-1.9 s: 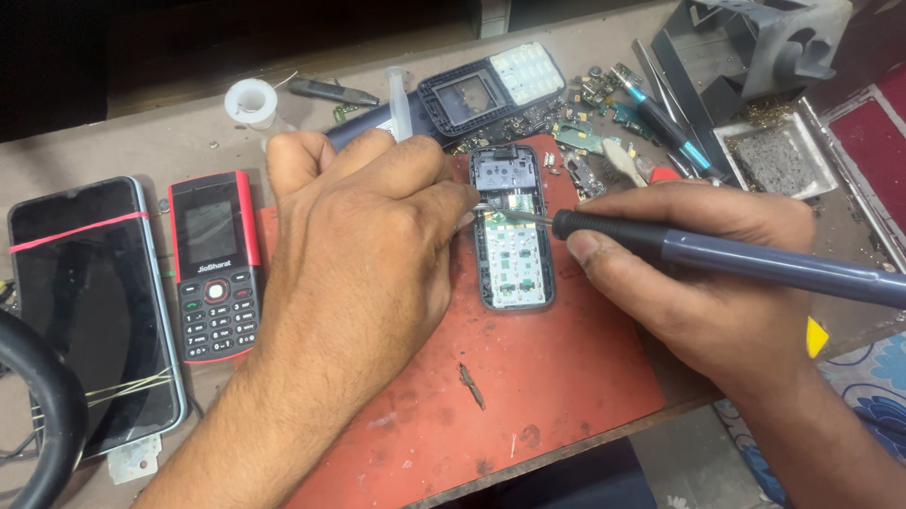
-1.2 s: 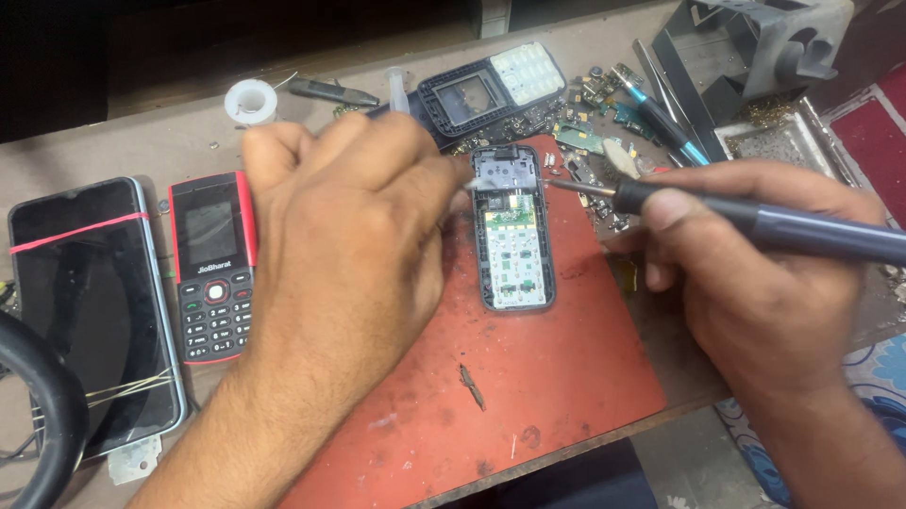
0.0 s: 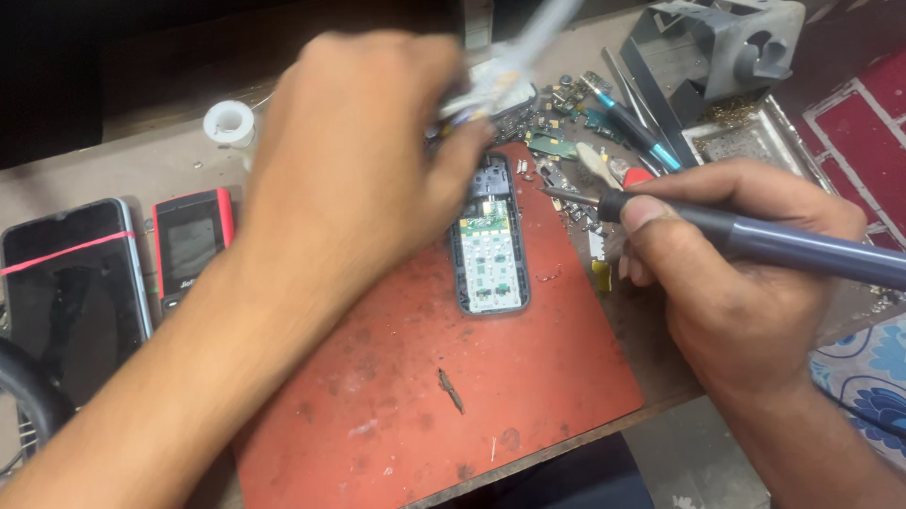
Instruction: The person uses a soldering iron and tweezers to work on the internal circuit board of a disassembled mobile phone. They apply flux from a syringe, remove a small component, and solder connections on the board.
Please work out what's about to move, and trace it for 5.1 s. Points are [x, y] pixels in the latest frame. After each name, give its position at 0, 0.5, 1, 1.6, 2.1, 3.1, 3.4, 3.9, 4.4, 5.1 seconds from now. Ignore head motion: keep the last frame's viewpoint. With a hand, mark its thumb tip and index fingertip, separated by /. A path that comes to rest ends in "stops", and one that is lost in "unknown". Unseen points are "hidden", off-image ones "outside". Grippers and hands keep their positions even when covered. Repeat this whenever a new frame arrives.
blue soldering iron: [750, 238] [752, 242] [746, 244] [753, 244] [754, 245] [728, 255] [727, 255] [723, 253] [719, 254] [702, 264]
opened phone body with circuit board: [488, 236] [488, 236] [488, 236] [488, 236] [494, 223] [468, 231] [468, 233] [470, 229] stops
flux syringe with purple label: [503, 78] [628, 119] [619, 132] stops
small LCD screen with orange flex cable: hidden [332, 217] [337, 212] [421, 218] [496, 224] [428, 248] [414, 250] [449, 235] [420, 228] [425, 227]
curved metal tweezers: [453, 109] [386, 150] [329, 185] [515, 256] [501, 263] hidden hidden hidden hidden [446, 271]
left hand: [478, 126]/[449, 98] [525, 10]/[489, 10] [348, 240]/[299, 188] [457, 261]/[456, 220] [511, 286]/[457, 206] [421, 284]/[435, 217] [415, 280]/[418, 222] [458, 268]/[446, 206] [445, 274]/[458, 224] [445, 270]/[458, 227]
right hand: [640, 203]/[639, 199] [652, 200]/[649, 195] [637, 204]/[637, 191] [640, 203]/[642, 186] [640, 205]/[642, 187] [618, 219]/[621, 193] [612, 218]/[616, 193] [608, 215]/[611, 186] [606, 221]/[608, 194] [590, 236]/[595, 206]

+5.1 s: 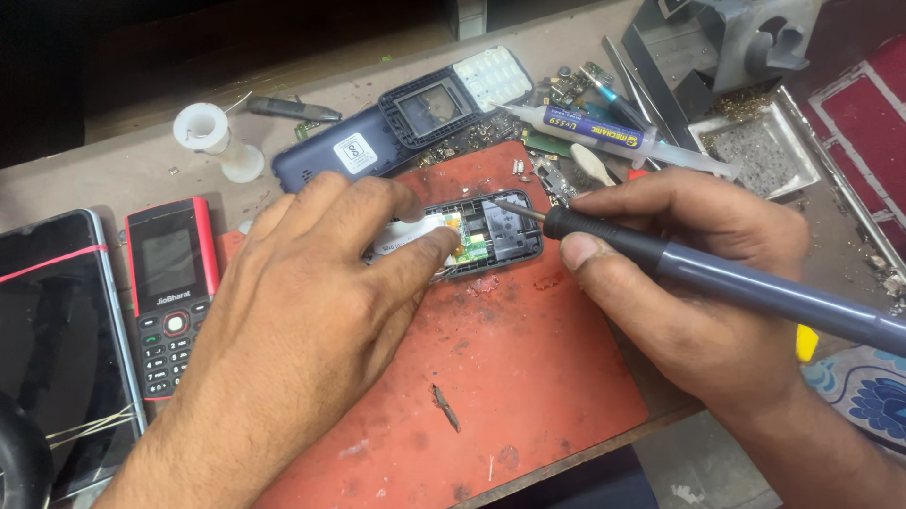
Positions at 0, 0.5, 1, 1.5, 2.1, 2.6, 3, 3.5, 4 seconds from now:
right hand: [581, 240]/[586, 209] [577, 242]/[579, 210] [576, 241]/[578, 209] [574, 249]/[576, 210] [555, 254]/[554, 214] [550, 248]/[547, 222] stops

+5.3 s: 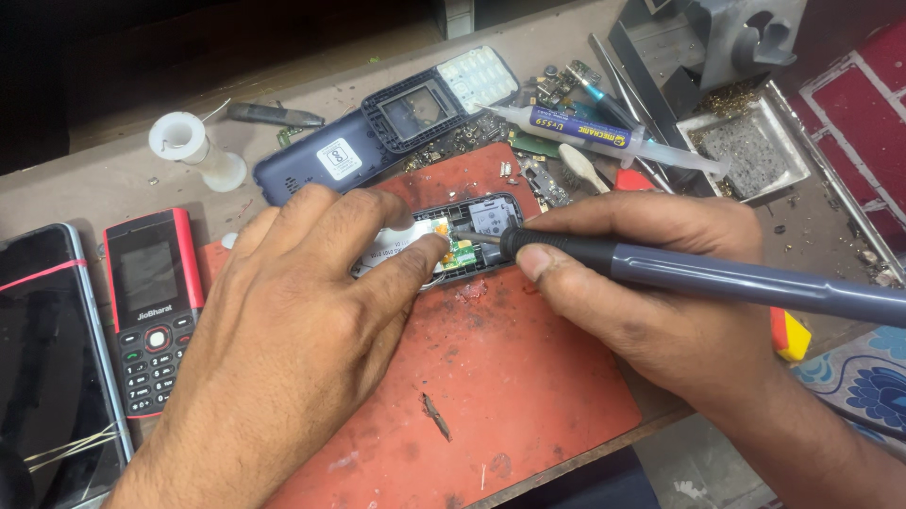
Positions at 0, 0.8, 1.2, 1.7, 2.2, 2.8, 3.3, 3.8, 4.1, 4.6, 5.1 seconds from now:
blue soldering iron: [672, 273] [674, 275] [687, 263] [735, 250] [755, 227] [741, 230] [729, 234] [678, 249] [671, 255] [656, 274] [656, 278]
small LCD screen with orange flex cable: [396, 242] [395, 243] [395, 243] [419, 264] [398, 195] [435, 189] stops
curved metal tweezers: [429, 283] [429, 284] [430, 286] [439, 253] hidden hidden [279, 195] [391, 139] [396, 157] [390, 152] [383, 146]
left hand: [420, 295]/[431, 241] [419, 296]/[435, 239] [418, 292]/[437, 241] [408, 302]/[446, 202] [400, 319]/[507, 258] [310, 207]/[367, 145] [314, 236]/[278, 227] [419, 201]/[393, 182] [420, 214]/[403, 197] [413, 211]/[393, 203] [410, 208]/[391, 201]
right hand: [539, 257]/[536, 230] [538, 261]/[536, 235] [565, 246]/[558, 219] [613, 201]/[607, 172] [654, 174]/[636, 155] [639, 184]/[626, 157] [627, 184]/[616, 155] [564, 217]/[552, 194] [554, 226]/[543, 200] [538, 252]/[532, 216] [531, 260]/[529, 238]

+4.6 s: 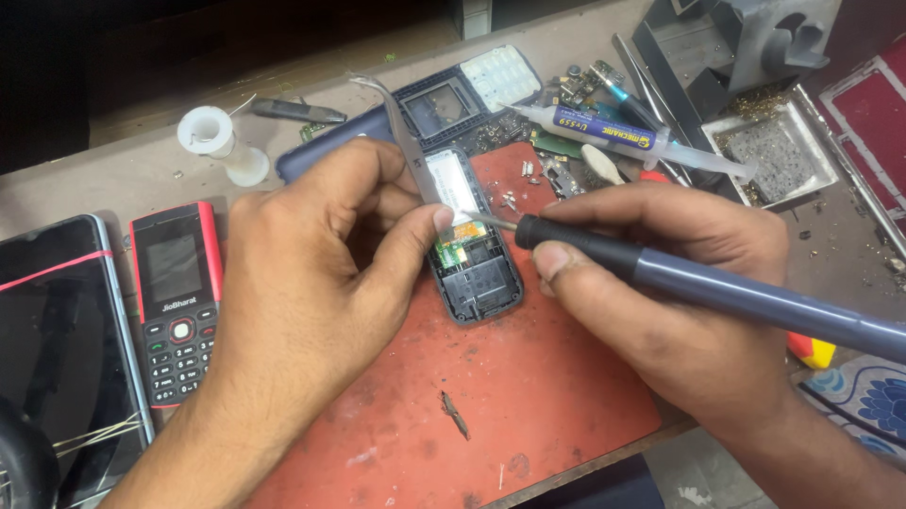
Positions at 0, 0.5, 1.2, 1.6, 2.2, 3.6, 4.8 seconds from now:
blue soldering iron: [677, 277] [677, 281] [687, 267] [670, 285] [667, 283] [667, 276] [659, 261]
left hand: [433, 209]/[414, 201] [430, 207]/[411, 199] [432, 208]/[409, 205] [432, 208]/[409, 205] [433, 208]/[411, 205] [439, 208]/[416, 204] [436, 197]/[428, 175]
right hand: [557, 253]/[551, 217] [549, 261]/[548, 239] [565, 245]/[559, 225] [541, 269]/[542, 242] [541, 263]/[542, 244] [546, 260]/[543, 245] [538, 253]/[536, 248]

